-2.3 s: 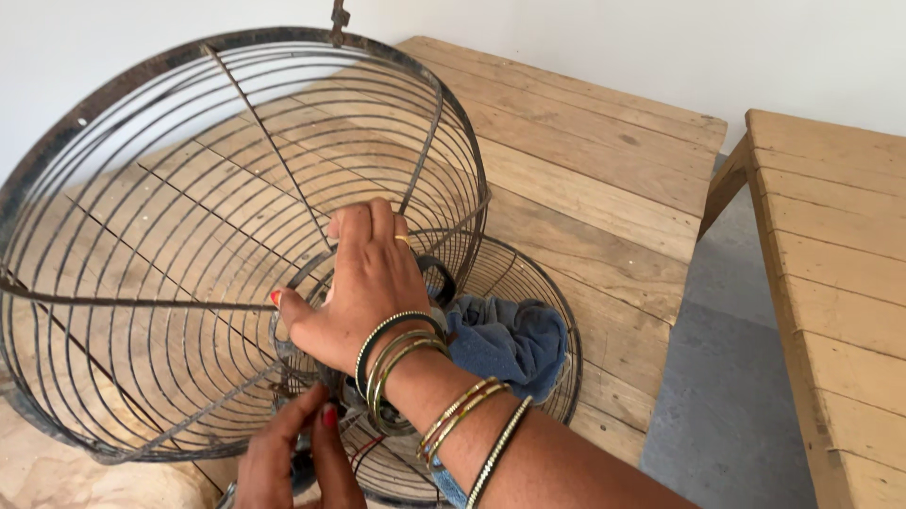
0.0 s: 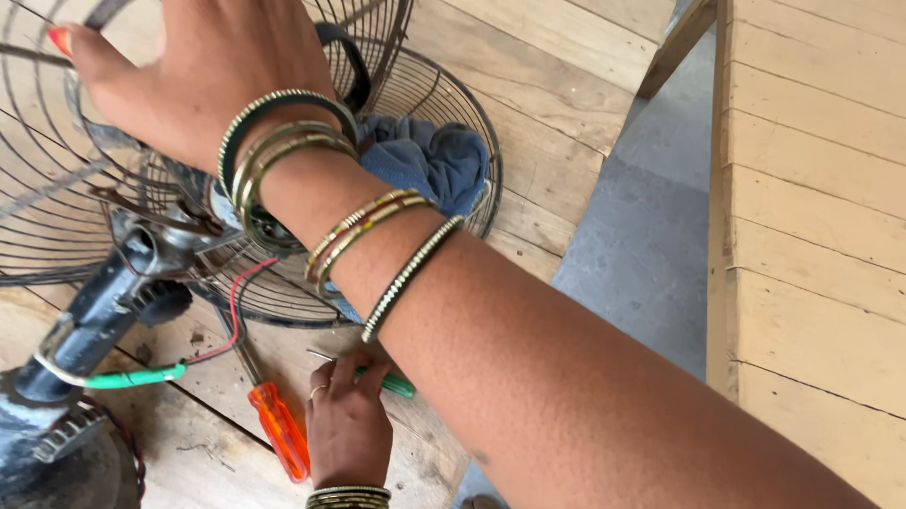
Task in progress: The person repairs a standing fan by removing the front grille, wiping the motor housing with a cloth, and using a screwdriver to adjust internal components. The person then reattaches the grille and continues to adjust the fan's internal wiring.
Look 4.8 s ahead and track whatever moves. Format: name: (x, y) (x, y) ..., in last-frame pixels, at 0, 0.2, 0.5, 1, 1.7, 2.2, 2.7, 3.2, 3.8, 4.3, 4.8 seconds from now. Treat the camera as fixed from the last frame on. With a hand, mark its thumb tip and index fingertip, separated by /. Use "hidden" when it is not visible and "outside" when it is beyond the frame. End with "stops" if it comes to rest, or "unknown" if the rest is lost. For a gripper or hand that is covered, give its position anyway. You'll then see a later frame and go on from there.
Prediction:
green-handled screwdriver: (371, 375) (373, 375) (380, 357) (299, 340) outside outside outside outside outside outside outside
standing fan with wire rear grille: (106, 127) (102, 115) (98, 112) (75, 56) outside outside (24, 22) outside outside outside outside
left hand: (371, 392)/(387, 369) (374, 393)/(393, 364) (374, 367)/(377, 343) (312, 358)/(288, 332) outside outside outside outside outside outside outside
right hand: (80, 44)/outside (86, 30)/outside (95, 25)/outside (99, 17)/outside outside outside outside outside outside outside outside

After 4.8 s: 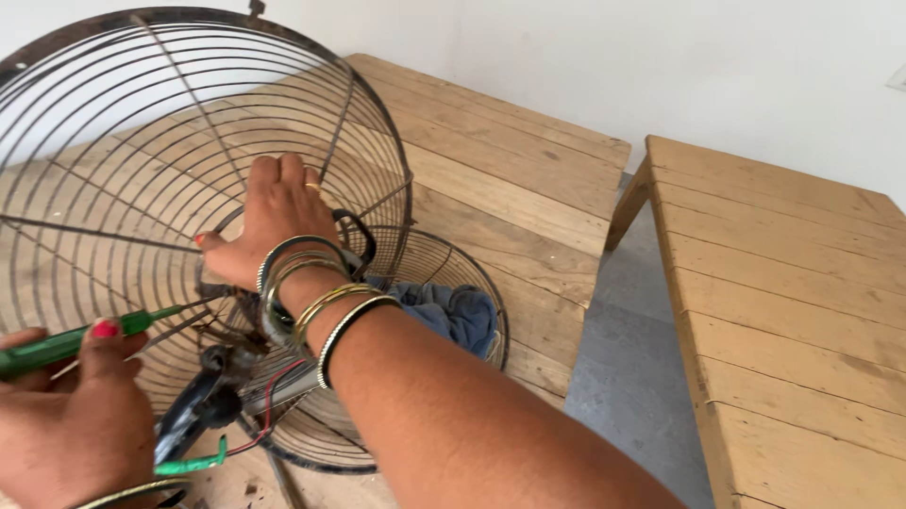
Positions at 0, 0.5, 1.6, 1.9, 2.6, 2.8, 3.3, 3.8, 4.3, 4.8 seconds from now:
green-handled screwdriver: (85, 339) (105, 336) (82, 330) (89, 332) (129, 310) (142, 309) (127, 311) (125, 323) stops
standing fan with wire rear grille: (205, 219) (188, 224) (187, 229) (188, 231) (196, 231) (191, 227) (184, 230) stops
left hand: (103, 335)/(44, 340) (117, 330)/(50, 339) (103, 315)/(42, 337) (108, 314)/(67, 333) (136, 295)/(120, 353) (149, 313)/(109, 362) (139, 318)/(111, 325) (142, 335)/(129, 325) (153, 333)/(134, 329) (148, 318)/(145, 326)

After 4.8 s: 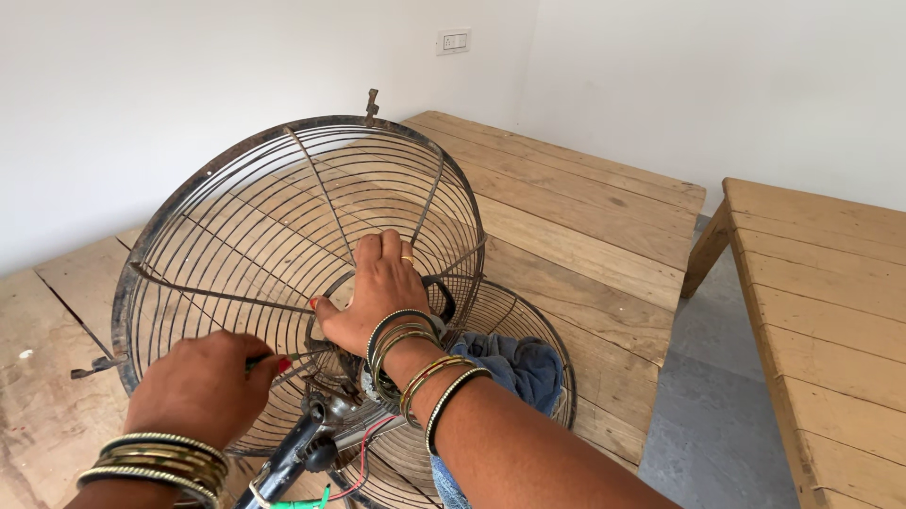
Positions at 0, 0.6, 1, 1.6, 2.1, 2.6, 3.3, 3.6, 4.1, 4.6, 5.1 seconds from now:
green-handled screwdriver: (263, 362) (284, 370) (282, 370) (273, 357) (270, 364) (293, 360) (277, 367) (281, 363) (277, 369) stops
left hand: (277, 361)/(271, 367) (297, 375)/(280, 377) (268, 383)/(257, 395) (269, 374)/(269, 360) (274, 377)/(261, 380) (286, 352)/(256, 386) (295, 367)/(264, 389) (275, 381)/(272, 383) (285, 384)/(289, 364) (284, 382)/(273, 375) (298, 380)/(274, 379)

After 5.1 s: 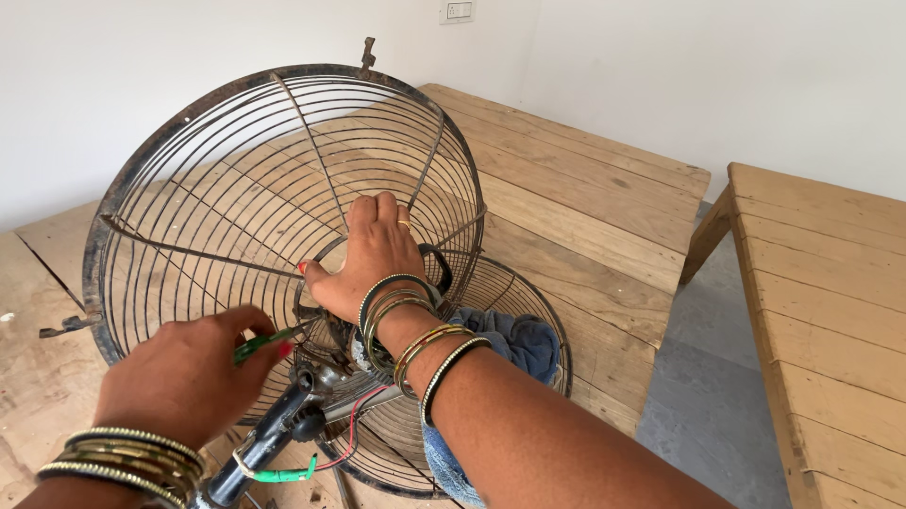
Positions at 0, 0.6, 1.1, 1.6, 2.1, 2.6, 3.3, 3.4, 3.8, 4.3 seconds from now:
green-handled screwdriver: (259, 342) (262, 340) (276, 335) (271, 330) (254, 349) (265, 331) (256, 335) (269, 332) (267, 325) (277, 335)
left hand: (283, 352)/(258, 351) (260, 354)/(264, 337) (272, 331)/(245, 365) (260, 336)/(250, 345) (278, 355)/(261, 361) (270, 335)/(257, 339) (272, 328)/(243, 360) (266, 331)/(249, 354) (258, 330)/(253, 334) (265, 356)/(259, 355)

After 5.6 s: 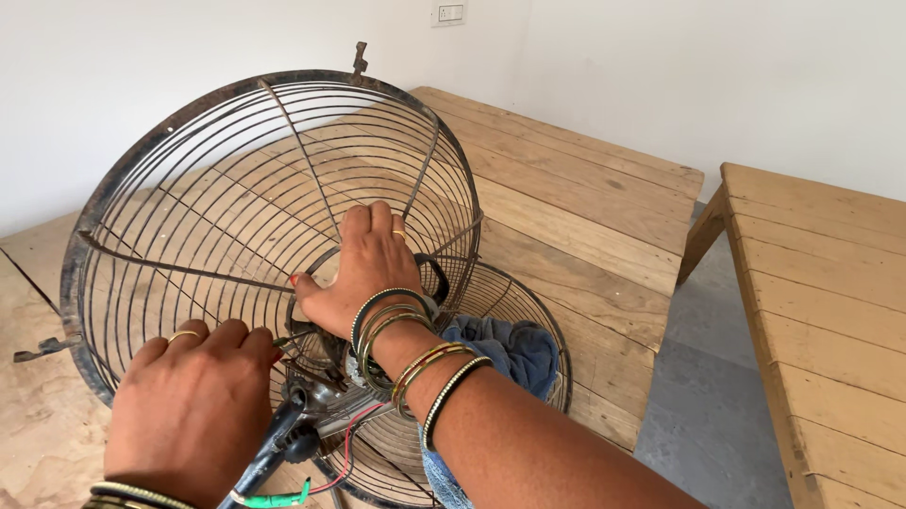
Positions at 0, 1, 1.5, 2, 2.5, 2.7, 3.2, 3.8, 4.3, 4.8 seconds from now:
green-handled screwdriver: (278, 342) (259, 368) (261, 365) (262, 368) (262, 370) (263, 370) (263, 366) (264, 368) (261, 370) (273, 376)
left hand: (263, 368)/(249, 377) (285, 390)/(274, 402) (304, 389)/(289, 394) (297, 399)/(278, 390) (300, 395)/(284, 389) (297, 399)/(279, 391) (299, 392)/(286, 388) (299, 397)/(283, 391) (298, 397)/(284, 389) (296, 397)/(271, 362)

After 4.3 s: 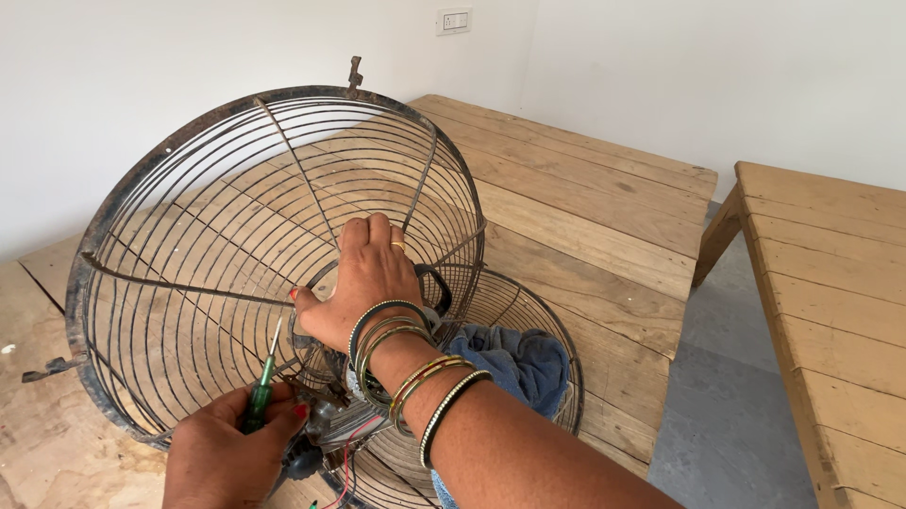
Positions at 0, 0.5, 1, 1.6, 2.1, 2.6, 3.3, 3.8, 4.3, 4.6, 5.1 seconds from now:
left hand: (300, 409)/(286, 401) (297, 409)/(273, 374) (285, 378)/(261, 362) (262, 410)/(249, 387) (256, 414)/(248, 391) (250, 404)/(242, 381) (244, 383)/(225, 388) (242, 377)/(230, 382) (245, 373)/(234, 382) (241, 382)/(229, 382) (238, 382)/(226, 383)

